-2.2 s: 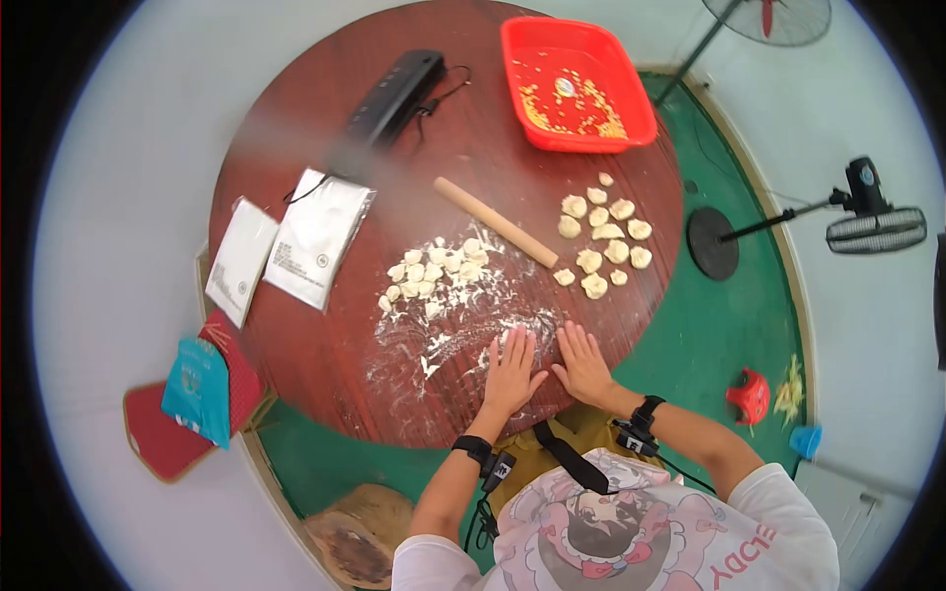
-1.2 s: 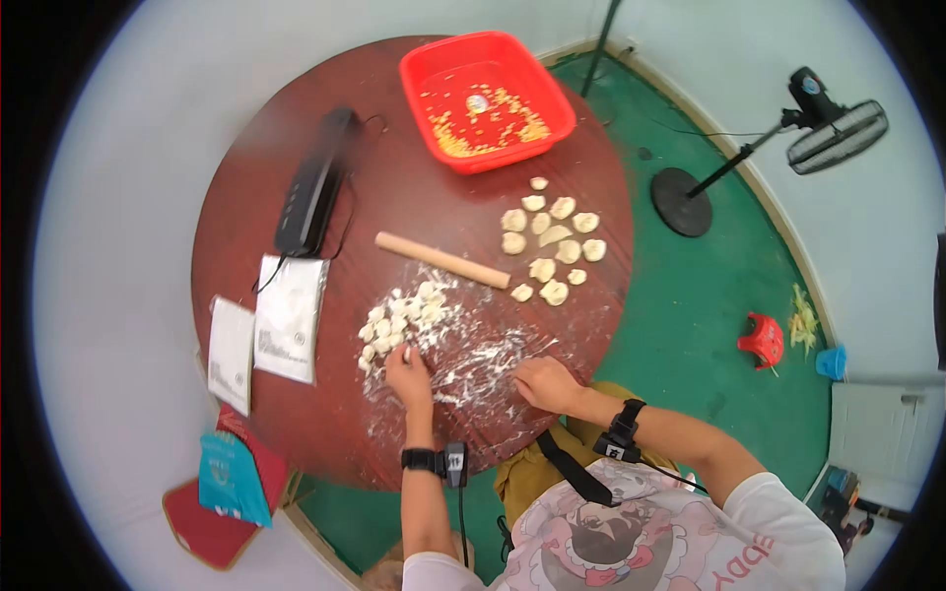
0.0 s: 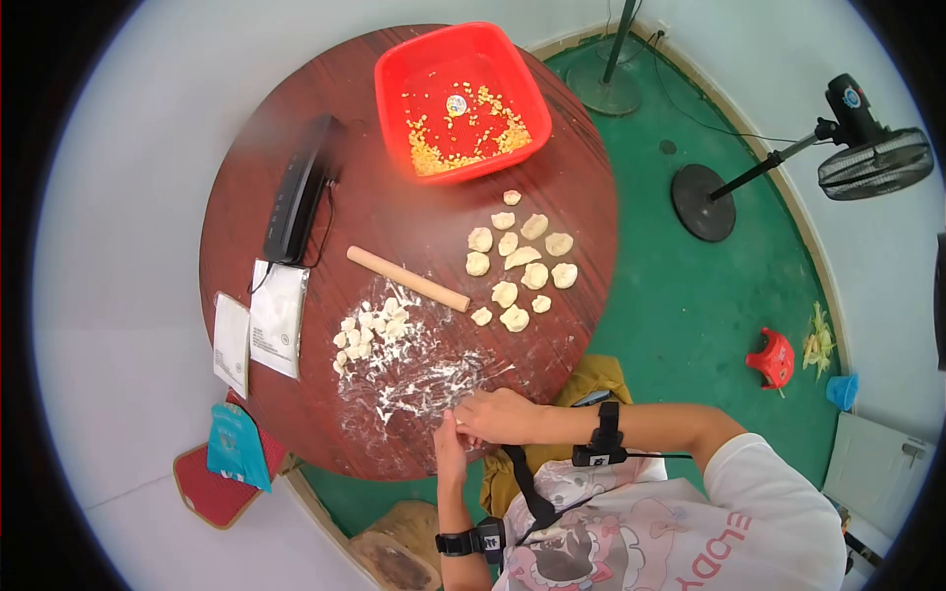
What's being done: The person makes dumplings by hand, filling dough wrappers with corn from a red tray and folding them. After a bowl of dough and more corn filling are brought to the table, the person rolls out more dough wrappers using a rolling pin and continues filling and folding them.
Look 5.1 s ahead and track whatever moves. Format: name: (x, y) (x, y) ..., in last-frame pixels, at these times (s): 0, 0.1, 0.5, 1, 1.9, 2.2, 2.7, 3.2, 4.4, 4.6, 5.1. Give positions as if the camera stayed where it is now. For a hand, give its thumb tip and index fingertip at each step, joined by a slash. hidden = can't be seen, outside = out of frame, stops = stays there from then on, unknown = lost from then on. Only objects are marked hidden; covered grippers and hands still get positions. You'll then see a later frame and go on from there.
small piece of dough: hidden hidden (480, 417) (462, 405) (460, 404) (457, 405) (448, 407) hidden (452, 389) (454, 395) (459, 417)
small piece of dough: hidden hidden hidden hidden hidden (458, 433) (453, 441) (437, 453) (368, 404) stops
left hand: (442, 410)/(472, 432) (442, 406)/(478, 430) (463, 402)/(489, 407) (446, 401)/(463, 397) (445, 416)/(466, 429) (442, 419)/(459, 439) (439, 429)/(457, 456) (420, 446)/(433, 443) (443, 399)/(459, 389) (447, 401)/(461, 394) (443, 413)/(455, 409)
right hand: (463, 426)/(468, 416) (474, 427)/(477, 414) (480, 425)/(472, 404) (454, 412)/(452, 400) (442, 417)/(457, 420) (436, 415)/(452, 416) (433, 422)/(447, 413) (434, 354)/(458, 369) (451, 394)/(441, 386) (450, 394)/(438, 382) (454, 382)/(454, 376)

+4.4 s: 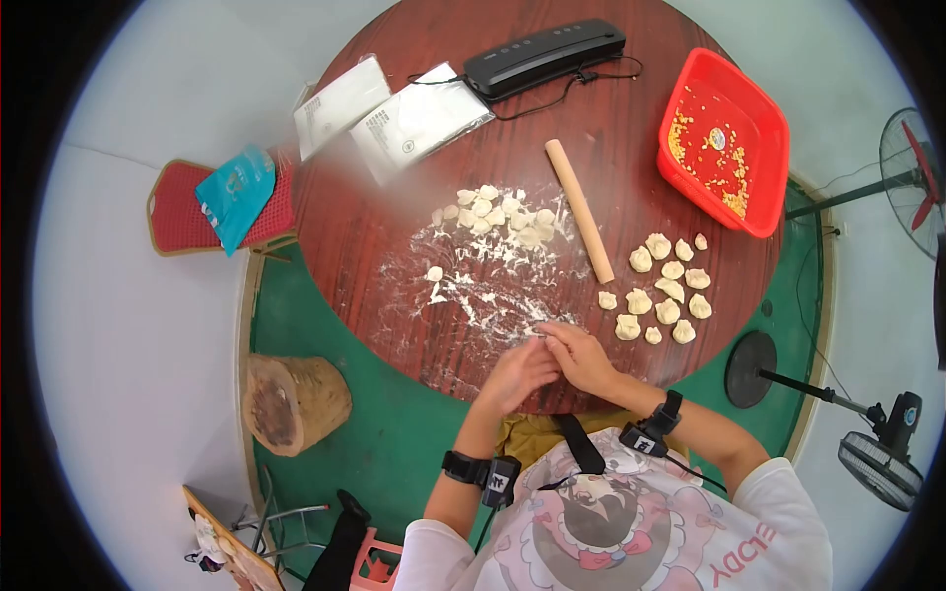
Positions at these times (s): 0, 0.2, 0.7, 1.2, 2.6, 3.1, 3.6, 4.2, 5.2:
wooden rolling pin: (579, 211) (579, 211) (579, 211) (581, 210) (591, 277) (587, 282) (598, 289) (575, 315) (535, 364)
small piece of dough: (541, 335) (541, 343) (523, 364) (501, 380) (536, 362) (541, 357) (533, 352) (524, 353) hidden
left hand: (533, 339)/(548, 342) (536, 343)/(552, 348) (521, 349)/(533, 355) (499, 371)/(505, 367) (545, 359)/(542, 354) (541, 353)/(538, 345) (535, 354)/(531, 346) (517, 361)/(511, 354) (488, 363)/(477, 351)
right hand: (551, 342)/(543, 326) (552, 342)/(546, 322) (564, 335)/(561, 329) (584, 248)/(601, 235) (610, 335)/(615, 318) (611, 339)/(617, 319) (621, 341)/(623, 322) (610, 356)/(612, 336) (581, 371)/(580, 358)

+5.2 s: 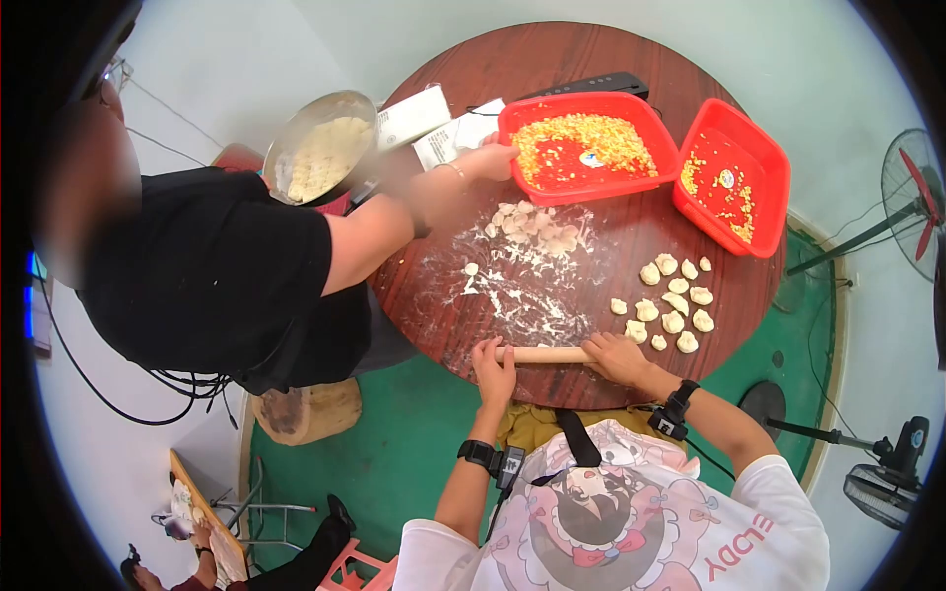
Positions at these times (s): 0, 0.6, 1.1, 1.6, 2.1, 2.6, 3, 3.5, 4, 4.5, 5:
wooden rolling pin: (550, 355) (557, 357) (553, 344) (552, 352) (547, 334) (545, 335) (547, 352) (551, 346) (576, 360) (576, 370) (549, 371)
left hand: (508, 347)/(499, 337) (530, 343)/(513, 318) (524, 320)/(512, 295) (526, 336)/(513, 310) (521, 301)/(503, 276) (520, 304)/(503, 278) (526, 335)/(507, 309) (538, 333)/(533, 311) (533, 341)/(536, 335) (533, 341)/(533, 339) (514, 335)/(514, 332)
right hand: (591, 364)/(591, 351) (574, 365)/(568, 334) (571, 324)/(568, 291) (570, 339)/(568, 308) (566, 303)/(564, 270) (562, 306)/(560, 273) (564, 341)/(559, 309) (561, 350)/(558, 315) (583, 364)/(572, 350) (596, 374)/(585, 354) (569, 382)/(565, 360)

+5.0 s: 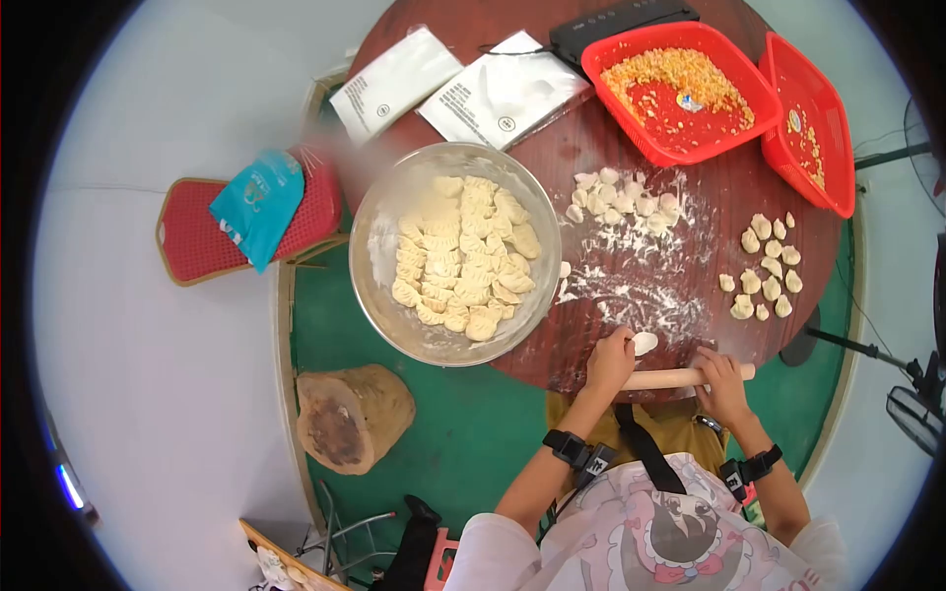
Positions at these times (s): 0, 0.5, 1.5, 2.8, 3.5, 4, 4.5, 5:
wooden rolling pin: (681, 378) (640, 378) (624, 354) (625, 349) (623, 356) (625, 334) (625, 359) (629, 348)
left hand: (632, 342)/(629, 337) (603, 355)/(595, 361) (621, 372)/(619, 342) (628, 347)/(620, 313) (622, 360)/(618, 326) (627, 313)/(622, 278) (621, 363)/(622, 328) (629, 332)/(624, 294)
right hand: (702, 385)/(700, 366) (665, 391)/(663, 370) (644, 368)/(652, 332) (654, 339)/(660, 308) (649, 353)/(658, 322) unknown

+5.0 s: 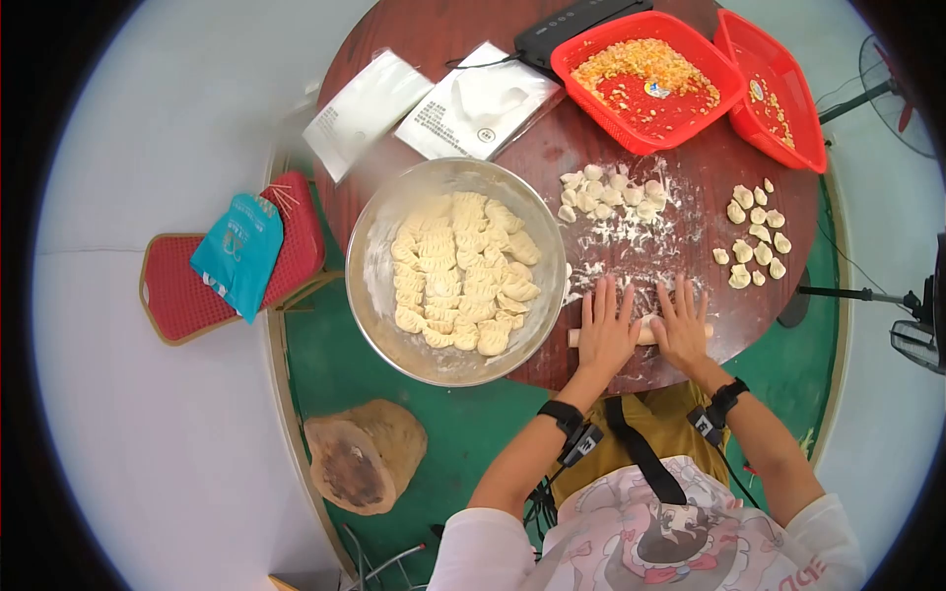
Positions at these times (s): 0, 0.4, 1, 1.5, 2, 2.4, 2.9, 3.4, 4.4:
wooden rolling pin: (641, 335) (646, 333) (645, 353) (664, 370) (704, 369) (729, 364) (731, 360) (725, 325) (669, 340)
small piece of dough: (647, 322) (647, 322) (647, 322) (647, 322) (658, 348) (666, 351) (671, 357) (667, 358) (669, 331)
left hand: (639, 320)/(628, 284) (642, 315)/(632, 278) (633, 358)/(632, 326) (634, 373)/(631, 354) (650, 341)/(651, 330) (654, 341)/(653, 333) (656, 341)/(648, 333) (649, 336)/(648, 328) (609, 332)/(598, 324)
right hand: (657, 320)/(665, 283) (656, 313)/(665, 276) (661, 365)/(668, 343) (677, 382)/(679, 364) (721, 370)/(722, 356) (744, 364)/(747, 352) (747, 358)/(752, 345) (743, 331)/(749, 313) (689, 343)/(686, 329)

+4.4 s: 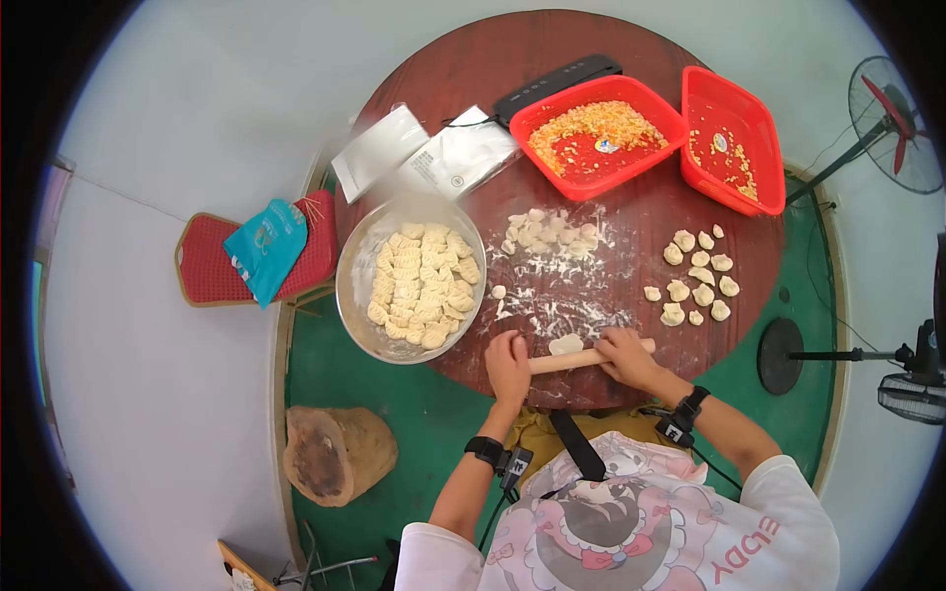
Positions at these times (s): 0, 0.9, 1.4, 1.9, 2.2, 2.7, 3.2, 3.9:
wooden rolling pin: (579, 358) (575, 343) (572, 339) (577, 353) (572, 333) (572, 340) (577, 356) (574, 362)
small piece of dough: (566, 344) (566, 344) (566, 344) (566, 344) (566, 344) (566, 344) (572, 355) (579, 359)
left hand: (519, 340)/(514, 334) (548, 338)/(532, 308) (548, 326)/(536, 296) (554, 355)/(539, 324) (540, 315)/(523, 287) (545, 331)/(530, 303) (557, 365)/(542, 334) (570, 367)/(573, 352)
right hand: (604, 365)/(598, 350) (589, 330)/(586, 298) (583, 316)/(580, 283) (585, 340)/(583, 310) (581, 294)/(580, 264) (581, 317)/(579, 285) (590, 357)/(588, 320) (598, 369)/(597, 352)

